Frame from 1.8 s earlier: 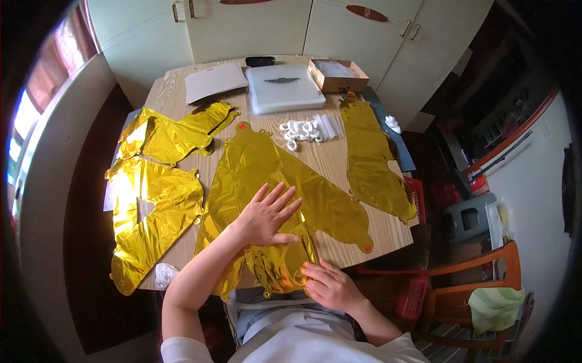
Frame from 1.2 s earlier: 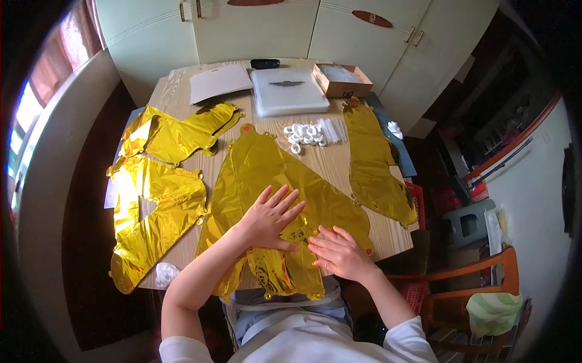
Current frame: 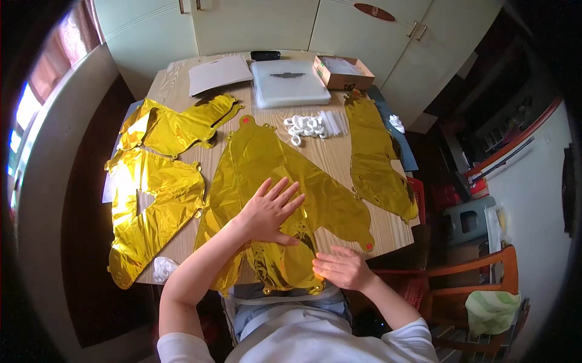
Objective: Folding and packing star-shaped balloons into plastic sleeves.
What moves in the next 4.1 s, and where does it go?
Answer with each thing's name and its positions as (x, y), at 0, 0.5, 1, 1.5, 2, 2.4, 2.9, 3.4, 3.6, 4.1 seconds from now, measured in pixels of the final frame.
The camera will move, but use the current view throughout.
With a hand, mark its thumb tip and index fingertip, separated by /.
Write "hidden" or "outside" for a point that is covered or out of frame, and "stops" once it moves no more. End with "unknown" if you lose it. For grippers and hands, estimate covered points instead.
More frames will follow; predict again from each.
gold foil star balloon: (275, 201) (275, 202) (274, 206) (269, 201) (271, 200) (261, 202) (269, 201) (263, 203) stops
right hand: (324, 272)/(317, 268) (326, 263)/(322, 241) (313, 247)/(311, 216) (333, 233)/(346, 209) (349, 231)/(357, 228) (298, 250)/(305, 243) (361, 221)/(368, 220) (269, 251)/(281, 247) (259, 251)/(269, 246) (278, 242)/(283, 235)

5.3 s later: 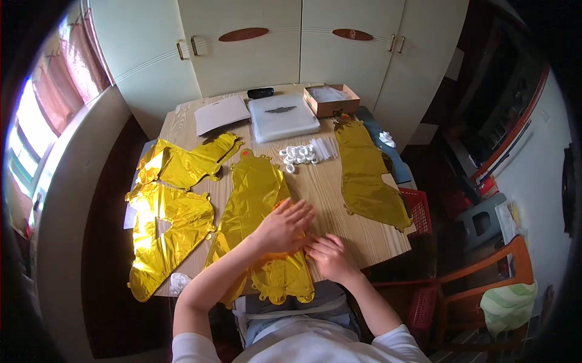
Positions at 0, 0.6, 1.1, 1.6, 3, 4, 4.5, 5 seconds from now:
left hand: (307, 239)/(311, 212) (302, 237)/(303, 210) (302, 229)/(293, 198) (298, 213)/(283, 173) (296, 218)/(281, 174) (272, 186)/(257, 160) (248, 251)/(243, 230) (254, 251)/(251, 230)
right hand: (315, 254)/(307, 247) (314, 254)/(308, 248) (314, 253)/(309, 249) (317, 253)/(309, 250) (316, 257)/(308, 246) (319, 258)/(314, 249) (296, 226)/(296, 207) (295, 228)/(296, 206)

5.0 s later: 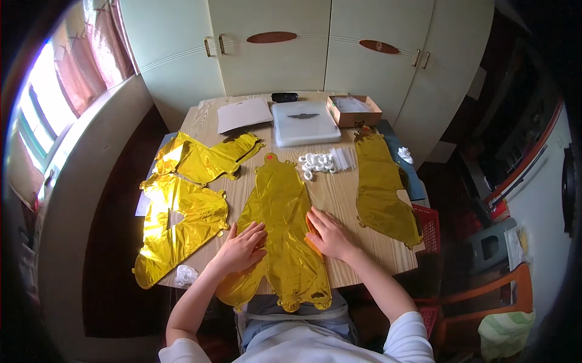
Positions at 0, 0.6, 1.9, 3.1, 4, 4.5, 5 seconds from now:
right hand: (307, 235)/(310, 213) (304, 235)/(309, 211) (328, 314)/(326, 298) (306, 241)/(307, 215) (306, 241)/(307, 214) (292, 234)/(285, 228) (267, 223)/(258, 216)

